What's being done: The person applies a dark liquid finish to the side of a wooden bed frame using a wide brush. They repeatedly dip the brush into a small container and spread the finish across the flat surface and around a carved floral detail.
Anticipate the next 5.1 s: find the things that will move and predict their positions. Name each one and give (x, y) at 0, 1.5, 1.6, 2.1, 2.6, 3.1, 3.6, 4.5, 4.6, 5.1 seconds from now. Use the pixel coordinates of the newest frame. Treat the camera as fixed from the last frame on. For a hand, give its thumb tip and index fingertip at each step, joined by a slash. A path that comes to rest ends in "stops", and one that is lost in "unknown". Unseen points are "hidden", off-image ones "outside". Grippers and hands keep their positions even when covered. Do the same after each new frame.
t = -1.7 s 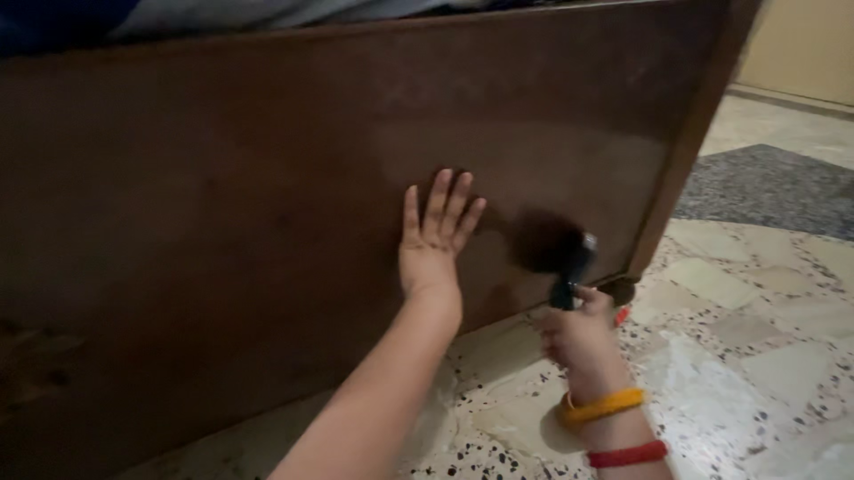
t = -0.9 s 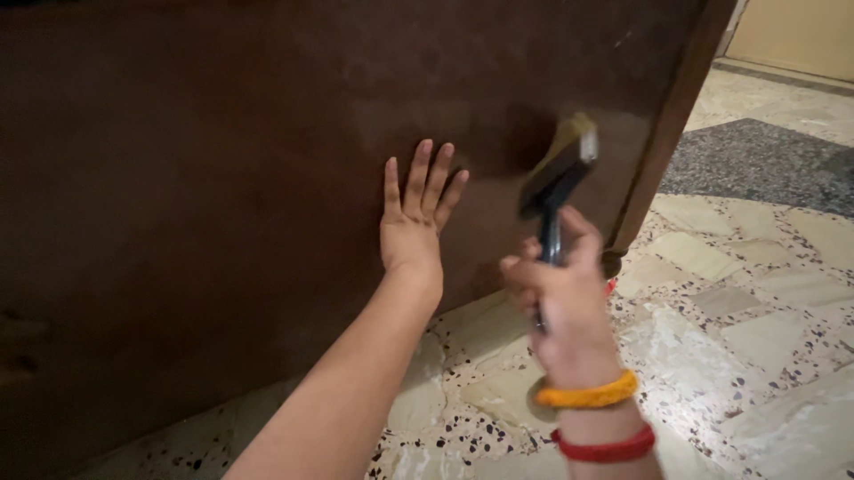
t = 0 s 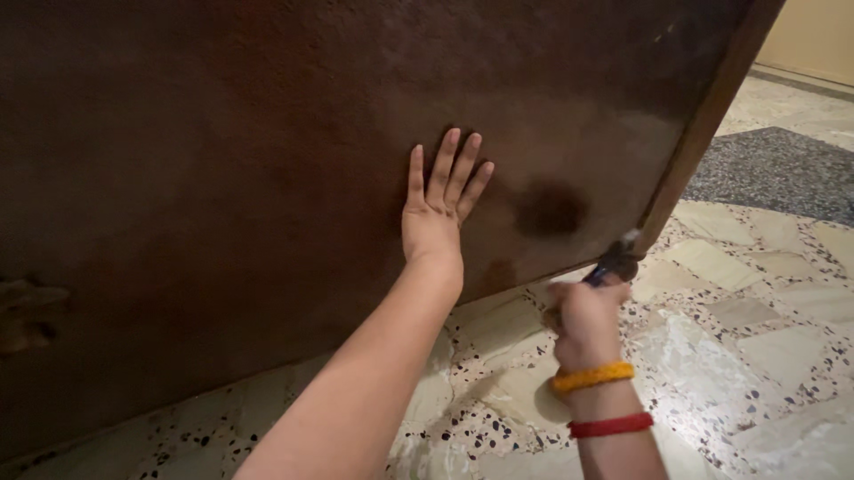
wide paintbrush with black handle: (607, 268) (569, 231) (563, 184) (587, 239) (627, 230) (645, 153) (655, 152) (602, 238) (622, 218) (607, 235)
left hand: (420, 229)/(488, 161) (419, 215)/(480, 153) (419, 208)/(481, 152) (426, 223)/(483, 152) (424, 216)/(484, 151) (421, 209)/(487, 143) stops
right hand: (556, 287)/(585, 266) (524, 271)/(542, 255) (521, 263)/(545, 225) (570, 263)/(576, 237) (597, 262)/(618, 239) (590, 214)/(647, 175) (598, 209)/(616, 193) (574, 240)/(580, 238) (589, 222)/(596, 220) (572, 237)/(581, 238)

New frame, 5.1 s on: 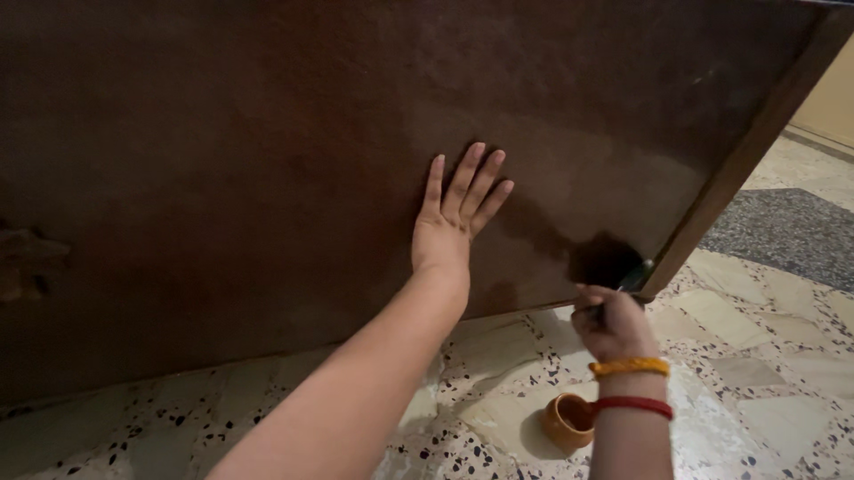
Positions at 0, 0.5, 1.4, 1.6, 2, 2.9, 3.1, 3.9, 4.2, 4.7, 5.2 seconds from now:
wide paintbrush with black handle: (624, 287) (616, 294) (695, 253) (737, 209) (657, 274) (785, 166) (710, 211) (615, 315) (617, 309) (511, 334) (388, 413)
left hand: (436, 232)/(510, 177) (438, 243)/(508, 179) (435, 232)/(508, 173) (440, 230)/(511, 173) (437, 235)/(517, 178) (442, 228)/(517, 176) (443, 230)/(521, 175) (441, 228)/(519, 181) (445, 229)/(523, 190) (387, 305)/(448, 251) (283, 440)/(311, 334)
right hand: (587, 283)/(596, 285) (576, 332)/(583, 335) (656, 295)/(703, 269) (682, 281)/(743, 239) (645, 305)/(669, 288) (747, 227)/(779, 217) (684, 252)/(711, 239) (589, 341)/(599, 332) (594, 344)/(602, 332) (506, 389)/(508, 353) (425, 471)/(402, 416)

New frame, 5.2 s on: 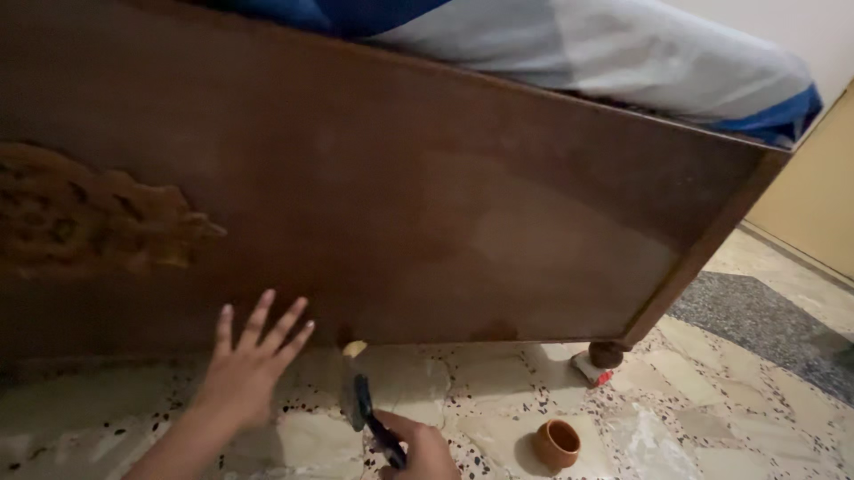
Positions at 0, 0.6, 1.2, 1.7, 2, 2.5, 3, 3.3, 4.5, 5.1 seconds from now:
wide paintbrush with black handle: (364, 407) (488, 412) (86, 432) (268, 377) (517, 351) (272, 383) (335, 365) (535, 351) (533, 290) (368, 271)
left hand: (267, 413)/(310, 320) (304, 424)/(237, 318) (12, 303)/outside outside outside outside outside outside (93, 303)/(34, 280) (162, 329)/(93, 300)
right hand: (390, 466)/(377, 412) (466, 473)/(497, 436) outside/(108, 456) outside/(297, 410) (516, 379)/(522, 367) (215, 473)/(271, 409) (355, 450)/(362, 381) (525, 393)/(553, 365) (521, 367)/(546, 314) (327, 364)/(365, 294)

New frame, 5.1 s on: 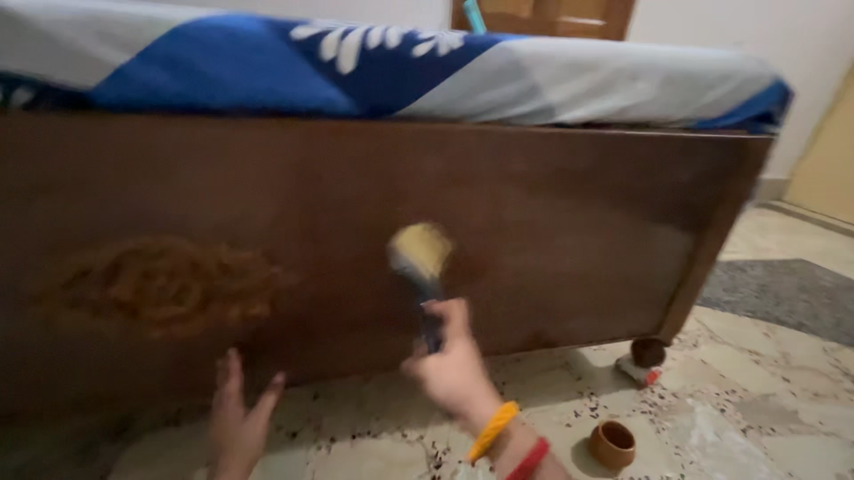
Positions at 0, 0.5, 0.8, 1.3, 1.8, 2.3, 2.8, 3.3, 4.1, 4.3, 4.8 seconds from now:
wide paintbrush with black handle: (427, 291) (532, 263) (617, 243) (394, 234) (573, 220) (399, 321) (613, 252) (479, 255) (125, 263) outside outside
left hand: (279, 366)/(227, 352) (307, 371)/(265, 345) (338, 347)/(343, 287) (223, 269)/(241, 145) (255, 299)/(237, 171) (282, 305)/(258, 183) (205, 365)/(231, 247) (217, 364)/(192, 240) (170, 273)/(190, 291) outside outside
right hand: (409, 367)/(428, 309) (543, 323)/(543, 277) (609, 291)/(620, 260) (401, 328)/(412, 254) (569, 279)/(586, 233) (402, 385)/(418, 324) (601, 292)/(605, 273) unknown

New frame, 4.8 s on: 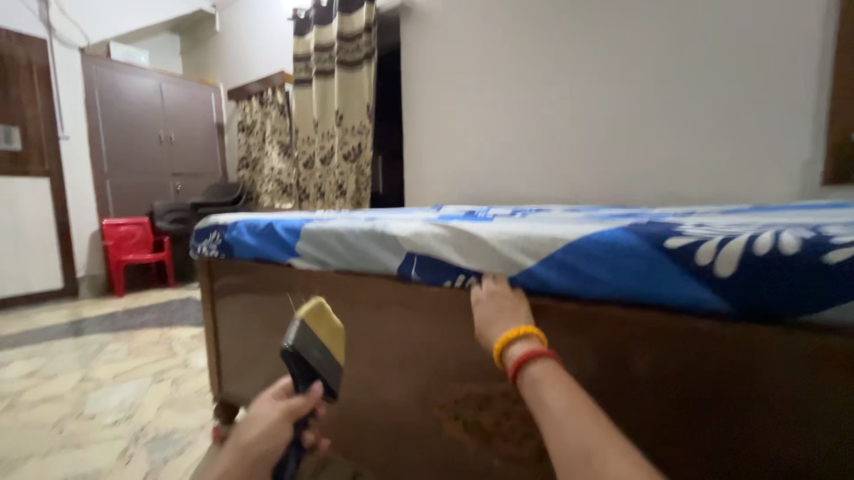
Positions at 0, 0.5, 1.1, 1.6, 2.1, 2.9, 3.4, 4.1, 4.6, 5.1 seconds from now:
wide paintbrush with black handle: (307, 376) (238, 417) (219, 407) (293, 353) (277, 344) (322, 384) (349, 371) (342, 418) (346, 418) (431, 369)
left hand: (323, 378)/(320, 391) (258, 412)/(248, 427) (233, 407)/(231, 420) (305, 352)/(305, 362) (297, 349)/(294, 352) (301, 418)/(327, 397) (299, 404)/(335, 397) (210, 400)/(245, 389) (221, 404)/(255, 394) (221, 405)/(255, 397)
right hand: (482, 313)/(480, 293) (471, 328)/(486, 282) (475, 325)/(494, 282) (483, 328)/(505, 289) (480, 329)/(503, 291) (335, 391)/(326, 360) (371, 376)/(349, 345) (373, 411)/(348, 393) (374, 412)/(355, 392) (422, 365)/(412, 347)

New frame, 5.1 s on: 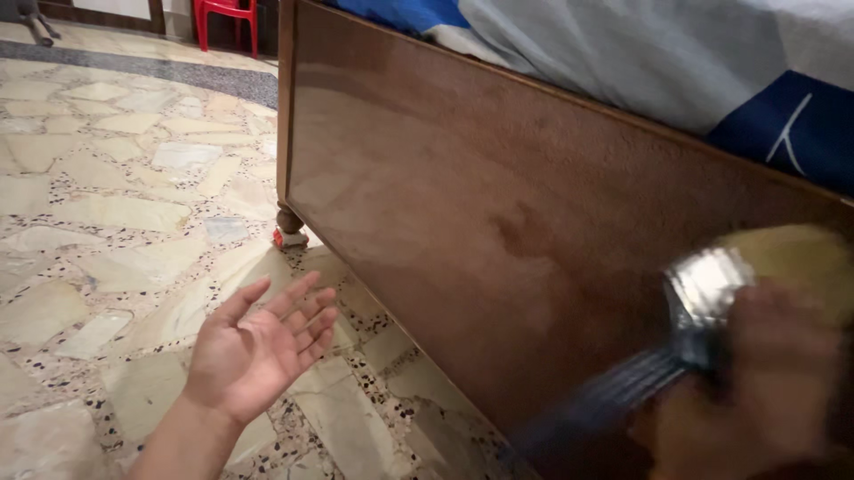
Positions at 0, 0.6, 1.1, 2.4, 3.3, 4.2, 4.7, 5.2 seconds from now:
wide paintbrush with black handle: (694, 349) (677, 358) (487, 392) (458, 327) (445, 328) outside outside (580, 405)
left hand: (262, 283)/(316, 277) (266, 285)/(322, 277) (265, 287)/(322, 280) (464, 341)/(463, 355) (452, 338)/(458, 347) outside (624, 342)/(626, 334) (447, 318)/(476, 314)
right hand: (656, 328)/(653, 288) (666, 341)/(682, 306) (536, 377)/(497, 346) (554, 354)/(594, 319) (550, 349)/(595, 304) outside/(818, 446) outside (587, 415)/(596, 356)

